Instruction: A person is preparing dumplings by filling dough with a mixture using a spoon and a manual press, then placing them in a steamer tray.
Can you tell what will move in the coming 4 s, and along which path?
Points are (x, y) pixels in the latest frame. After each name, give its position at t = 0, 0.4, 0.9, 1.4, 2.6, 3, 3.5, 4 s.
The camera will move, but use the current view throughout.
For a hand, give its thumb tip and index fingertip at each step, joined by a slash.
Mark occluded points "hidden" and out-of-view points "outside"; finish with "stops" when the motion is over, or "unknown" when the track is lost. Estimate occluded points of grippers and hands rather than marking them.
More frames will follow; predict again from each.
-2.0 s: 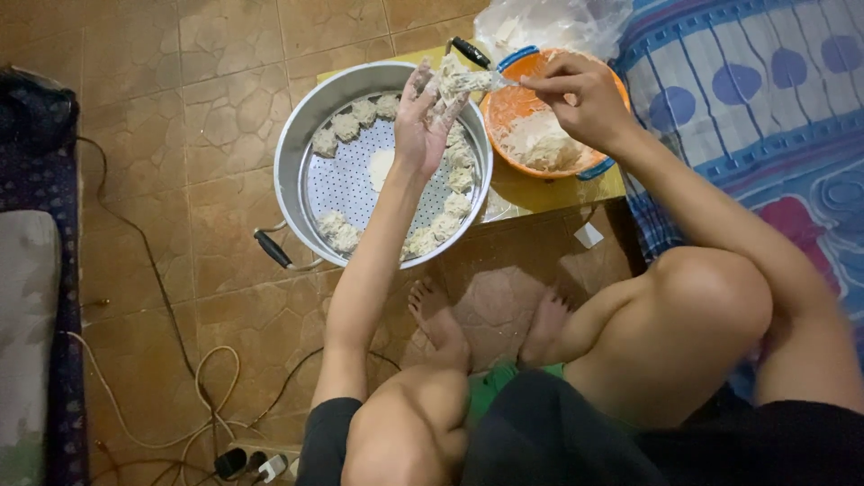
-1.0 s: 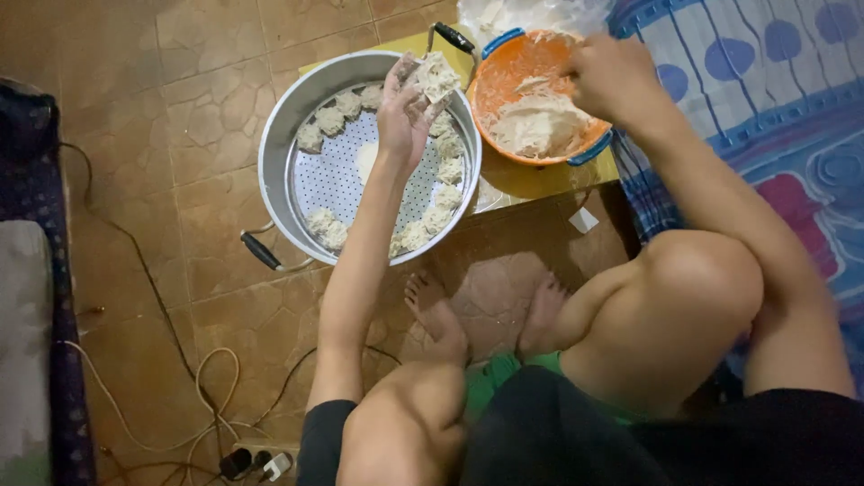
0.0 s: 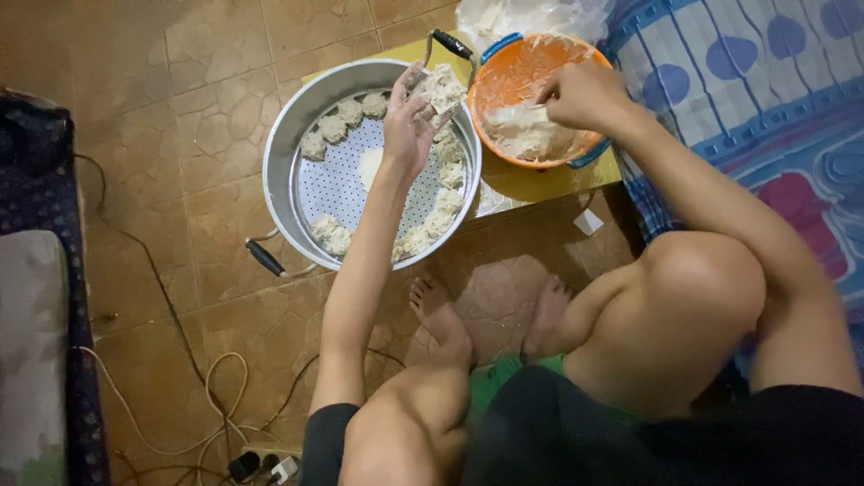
metal fork coated with filling: (531, 111) (500, 63) (494, 75) (515, 57) (496, 58) (501, 66) (513, 51) (497, 81)
dumpling with pale filling: (443, 89) (447, 86) (441, 89) (437, 92) (444, 91) (443, 86) (423, 70) (431, 76)
left hand: (424, 100)/(418, 62) (419, 94)/(417, 62) (415, 89)/(420, 60) (418, 91)/(419, 61) (424, 97)/(417, 59) (420, 94)/(413, 58) (404, 84)/(392, 46) (419, 93)/(390, 51)
right hand: (573, 106)/(548, 109) (533, 67)/(519, 66) (527, 76)/(513, 73) (560, 54)/(538, 49) (530, 63)/(513, 60) (534, 67)/(524, 63) (552, 57)/(542, 55) (530, 81)/(521, 74)

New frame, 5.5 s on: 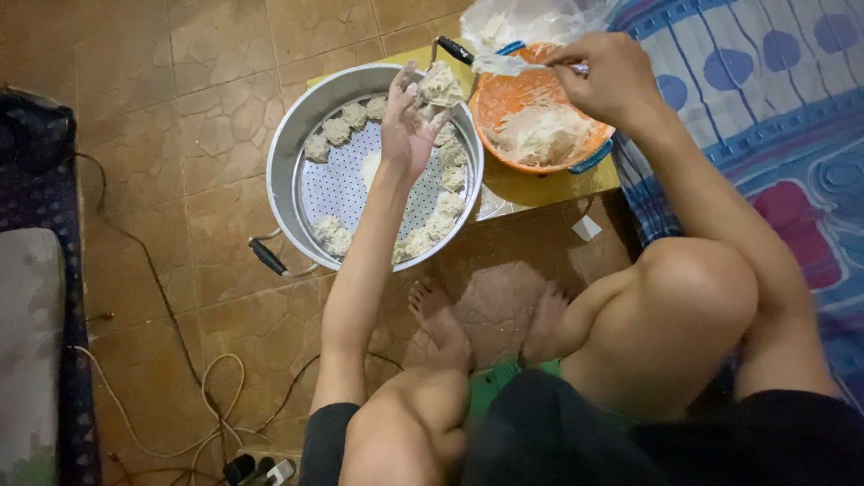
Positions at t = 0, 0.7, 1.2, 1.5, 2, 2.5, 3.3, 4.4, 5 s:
metal fork coated with filling: (524, 66) (528, 97) (530, 114) (533, 80) (490, 78) (479, 88) (491, 72) (560, 106) (559, 101)
left hand: (413, 92)/(411, 60) (429, 99)/(429, 71) (431, 102)/(429, 74) (419, 97)/(419, 68) (415, 92)/(411, 62) (436, 101)/(419, 67) (427, 101)/(398, 53) (429, 101)/(409, 59) (423, 94)/(410, 58)
right hand: (560, 66)/(552, 60) (546, 108)/(549, 108) (554, 113)/(553, 112) (565, 79)/(557, 77) (518, 85)/(506, 82) (519, 86)/(500, 89) (536, 70)/(517, 68) (584, 90)/(591, 82) (566, 85)/(571, 80)

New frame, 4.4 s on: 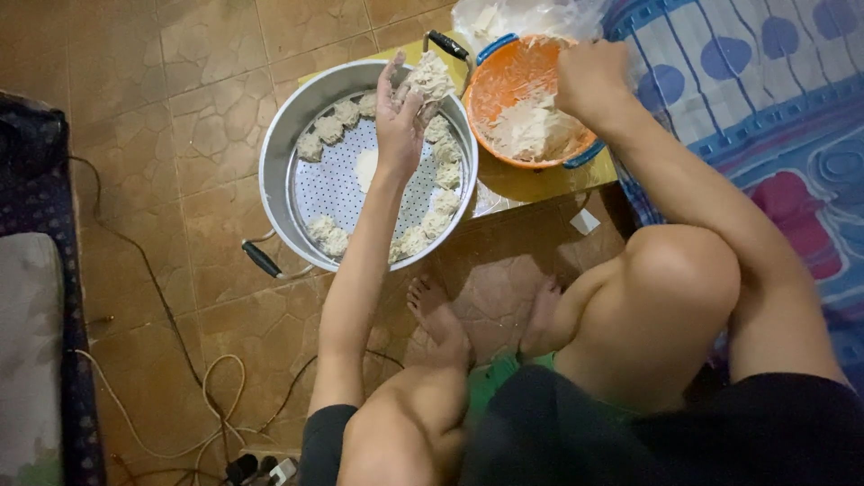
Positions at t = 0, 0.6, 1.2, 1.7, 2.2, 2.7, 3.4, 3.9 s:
metal fork coated with filling: (552, 99) (551, 93) (487, 57) (474, 77) (478, 70) stops
right hand: (576, 81)/(583, 73) (557, 76)/(563, 72) (522, 63)/(514, 63) (510, 68)/(499, 67) (518, 63)/(506, 64) (513, 64)/(504, 62) (515, 61)/(504, 61) (522, 61)/(507, 62)

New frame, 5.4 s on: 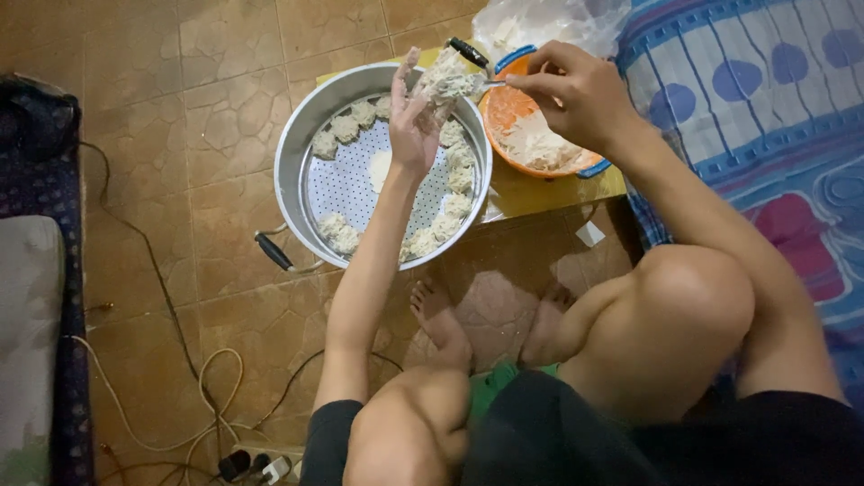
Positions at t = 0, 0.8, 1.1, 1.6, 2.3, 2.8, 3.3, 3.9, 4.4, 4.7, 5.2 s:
metal fork coated with filling: (491, 84) (498, 73) (495, 76) (490, 78) (497, 66) (499, 67) (507, 48) (508, 88) (517, 86) (516, 85) (516, 98)
dumpling with pale filling: (447, 77) (445, 74) (445, 73) (449, 72) (450, 71) (448, 70) (433, 72) (443, 70) (450, 74) (449, 77) (447, 99)
left hand: (429, 98)/(411, 52) (430, 90)/(410, 50) (431, 88)/(408, 52) (432, 91)/(412, 51) (431, 93)/(411, 50) (432, 94)/(411, 47) (406, 81)/(402, 45) (420, 92)/(411, 46) (436, 98)/(392, 46) (438, 100)/(418, 52) (410, 89)/(444, 62)
right hand: (529, 83)/(513, 82) (535, 74)/(520, 72) (531, 76)/(516, 73) (531, 76)/(510, 79) (539, 65)/(521, 66) (541, 60)/(520, 67) (558, 54)/(541, 50) (538, 89)/(532, 82) (545, 87)/(537, 80) (547, 86)/(539, 78) (551, 94)/(544, 89)

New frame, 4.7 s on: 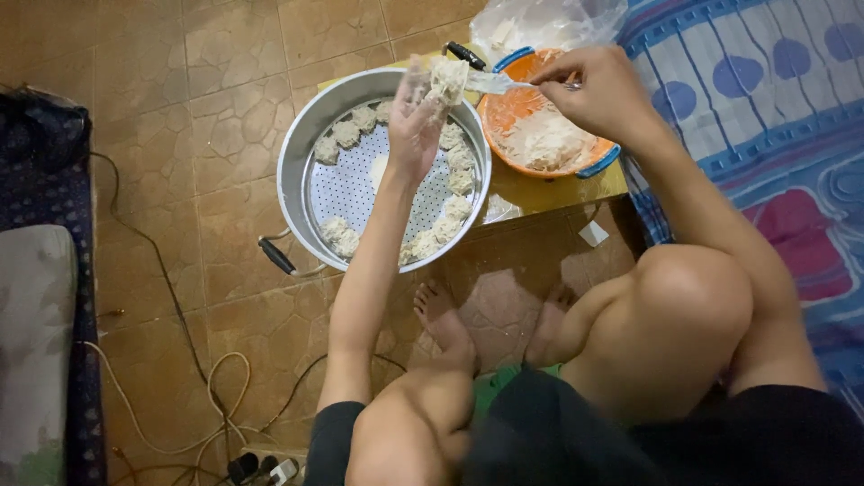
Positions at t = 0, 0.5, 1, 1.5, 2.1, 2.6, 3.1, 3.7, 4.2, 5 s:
metal fork coated with filling: (514, 85) (515, 98) (577, 107) (568, 108) (558, 110) (493, 73) (480, 101) (496, 88) (490, 90) (487, 84)
dumpling with pale filling: (448, 78) (447, 100) (442, 101) (445, 103) (447, 102) (436, 98) (445, 96) (434, 89) (433, 91) (422, 88)
left hand: (438, 101)/(417, 54) (409, 91)/(443, 64) (421, 92)/(432, 67) (425, 93)/(434, 67) (421, 93)/(436, 67) (402, 92)/(419, 58) (437, 103)/(422, 55) (430, 104)/(412, 52) (424, 105)/(407, 49) (400, 86)/(398, 47)
right hand: (545, 85)/(537, 77) (549, 92)/(543, 88) (606, 98)/(603, 104) (565, 106)/(573, 99) (579, 112)/(584, 124) (535, 88)/(516, 86) (513, 105)/(490, 104) (533, 85)/(516, 84) (528, 86)/(508, 88) (522, 85)/(507, 84)

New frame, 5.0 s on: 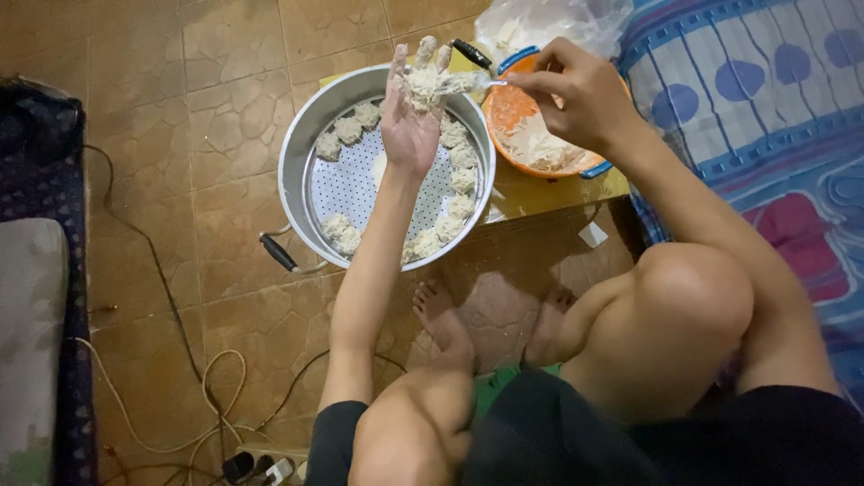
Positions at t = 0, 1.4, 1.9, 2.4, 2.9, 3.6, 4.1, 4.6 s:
metal fork coated with filling: (491, 82) (485, 101) (576, 97) (562, 100) (550, 102) (485, 91) (481, 96) (494, 73)
dumpling with pale filling: (425, 86) (427, 92) (442, 103) (451, 105) (446, 100) (440, 94) (442, 93) (429, 88)
left hand: (404, 83)/(402, 44) (401, 87)/(403, 48) (418, 85)/(434, 64) (431, 90)/(444, 68) (417, 83)/(438, 61) (415, 82)/(424, 52) (437, 93)/(423, 61) (425, 94)/(405, 51)
right hand: (527, 84)/(512, 83) (539, 99)/(509, 101) (604, 99)/(601, 85) (568, 110)/(571, 111) (568, 101)/(569, 99) (512, 99)/(496, 95) (513, 104)/(494, 102) (530, 80)/(512, 76)

